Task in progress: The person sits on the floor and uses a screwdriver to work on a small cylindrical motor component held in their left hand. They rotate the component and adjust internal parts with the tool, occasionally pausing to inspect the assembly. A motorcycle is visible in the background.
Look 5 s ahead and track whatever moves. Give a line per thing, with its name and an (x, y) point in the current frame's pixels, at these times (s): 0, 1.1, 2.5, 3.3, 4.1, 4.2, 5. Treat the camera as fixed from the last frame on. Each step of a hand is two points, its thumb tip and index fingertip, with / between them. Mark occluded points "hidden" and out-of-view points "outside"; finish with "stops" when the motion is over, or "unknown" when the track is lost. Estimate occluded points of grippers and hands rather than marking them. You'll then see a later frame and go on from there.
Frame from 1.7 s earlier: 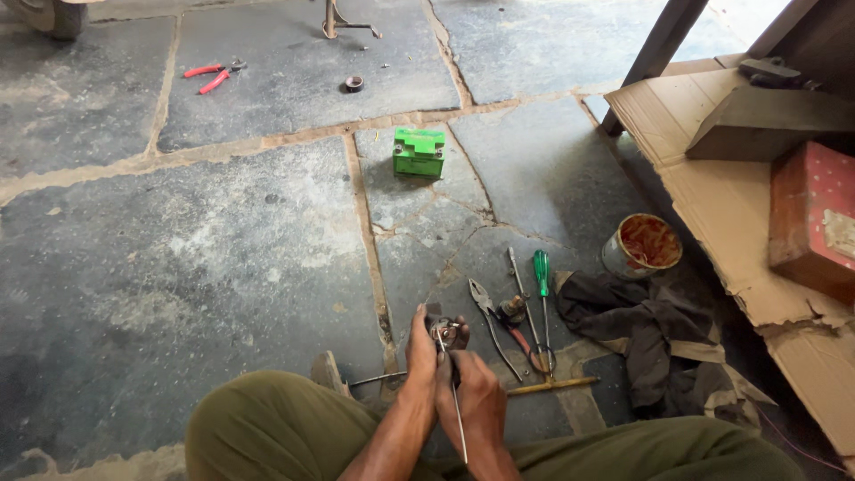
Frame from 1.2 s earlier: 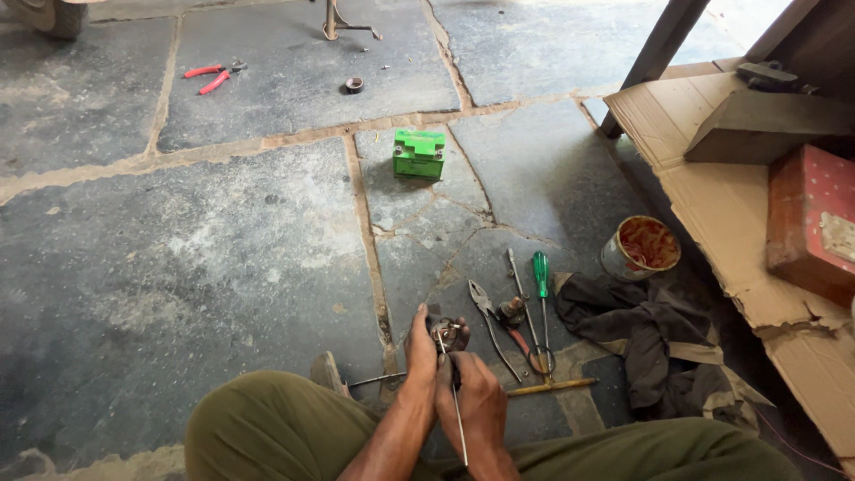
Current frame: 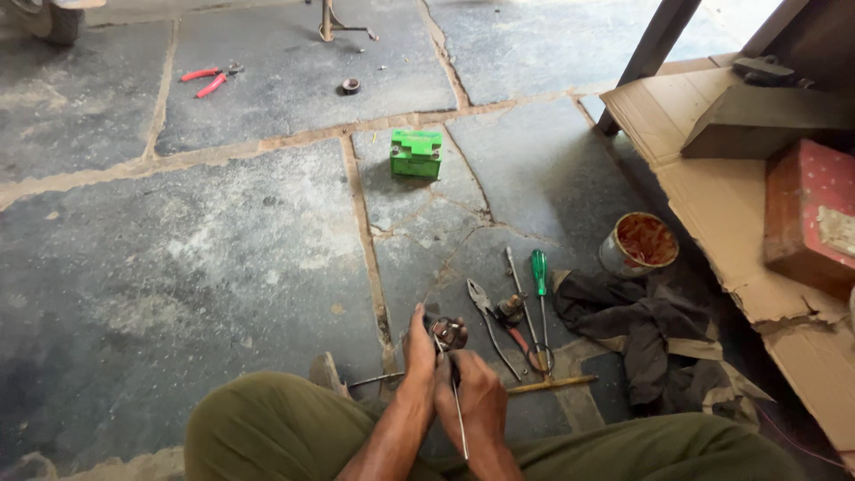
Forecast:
thin metal screwdriver with loop end: (456, 395) (476, 372) (469, 392) stops
right hand: (442, 363)/(447, 365) (469, 360)/(474, 340) (457, 362)/(458, 345) (456, 362)/(456, 343) (452, 360)/(455, 347) (452, 361)/(454, 349) (453, 357)/(453, 342)

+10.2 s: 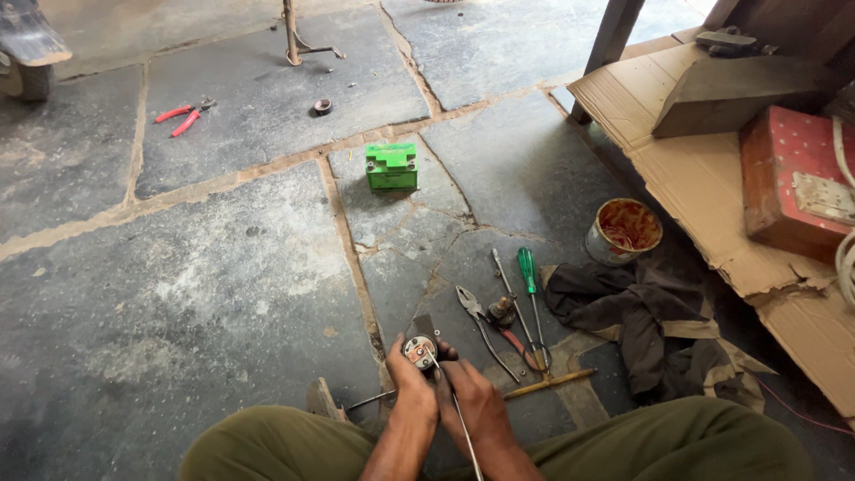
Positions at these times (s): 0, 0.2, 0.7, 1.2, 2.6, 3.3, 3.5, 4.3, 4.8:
small cylindrical motor component: (421, 351) (415, 354) (413, 353) (415, 355) (412, 355) (417, 351) (419, 350) (424, 375) (413, 428)
thin metal screwdriver with loop end: (461, 416) (458, 417) (458, 418) (467, 411) (461, 417) (463, 413) (464, 409) (459, 397) outside
left hand: (402, 336)/(431, 342) (397, 340)/(427, 344) (395, 341)/(427, 344) (395, 339)/(428, 342) (392, 337)/(425, 340) (394, 335)/(427, 340) (395, 334)/(429, 341) (396, 354)/(428, 362) (382, 407)/(420, 423)
right hand: (440, 376)/(441, 369) (436, 381)/(438, 376) (436, 383)/(436, 379) (446, 369)/(444, 369) (441, 376)/(440, 368) (440, 373)/(439, 367) (442, 373)/(443, 359) (458, 403)/(454, 384) outside/(448, 464)

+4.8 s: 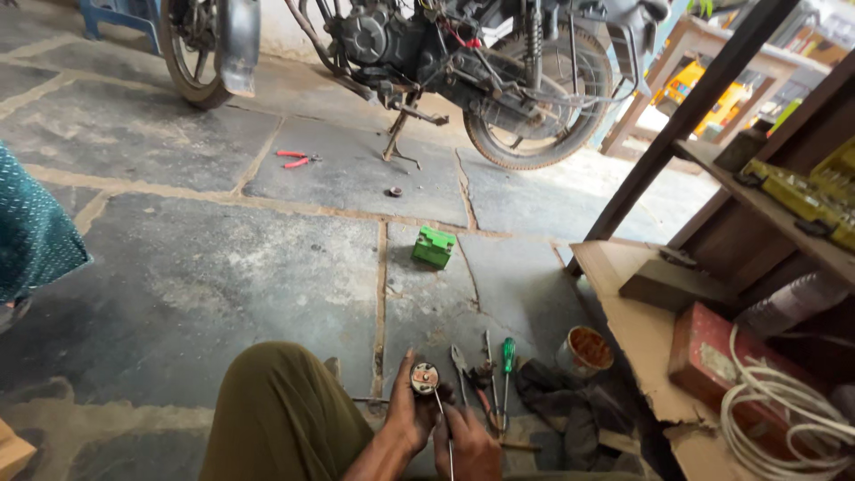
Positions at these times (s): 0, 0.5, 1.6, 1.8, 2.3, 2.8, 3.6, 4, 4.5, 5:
small cylindrical motor component: (425, 378) (422, 308) (443, 334) stops
thin metal screwdriver with loop end: (448, 434) hidden (476, 356) (471, 361) (470, 364) (474, 364) (476, 358) (476, 361) (472, 366) (470, 372)
left hand: (409, 355)/(430, 377) (424, 291)/(415, 296) (437, 313)/(450, 328) stops
right hand: (443, 420)/(445, 401) (522, 364)/(521, 347) (467, 348)/(471, 334) (463, 351)/(466, 338) (463, 352)/(463, 333) (465, 349)/(467, 331) (466, 343)/(467, 327) (467, 347)/(467, 327) (461, 354)/(461, 335) (467, 367)/(462, 331)

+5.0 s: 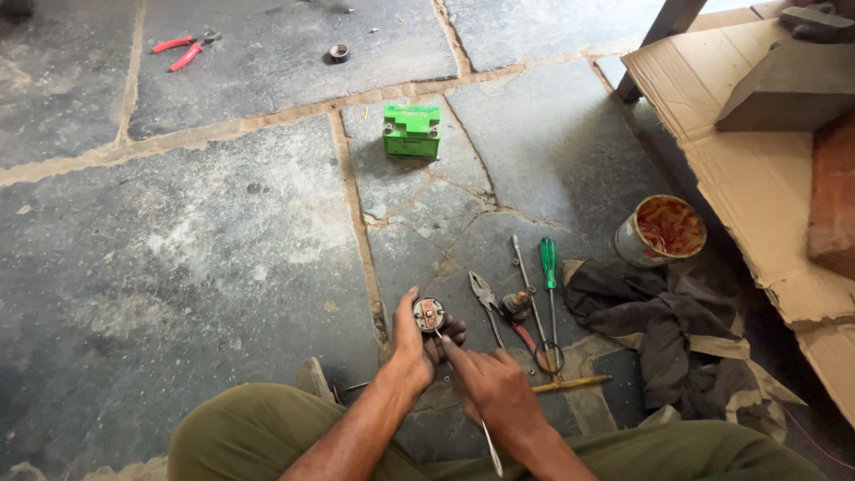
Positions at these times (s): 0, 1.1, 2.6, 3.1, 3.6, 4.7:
right hand: (470, 387)/(449, 338) (461, 369)/(453, 331) (464, 366)/(455, 327) (461, 365)/(452, 328) stops

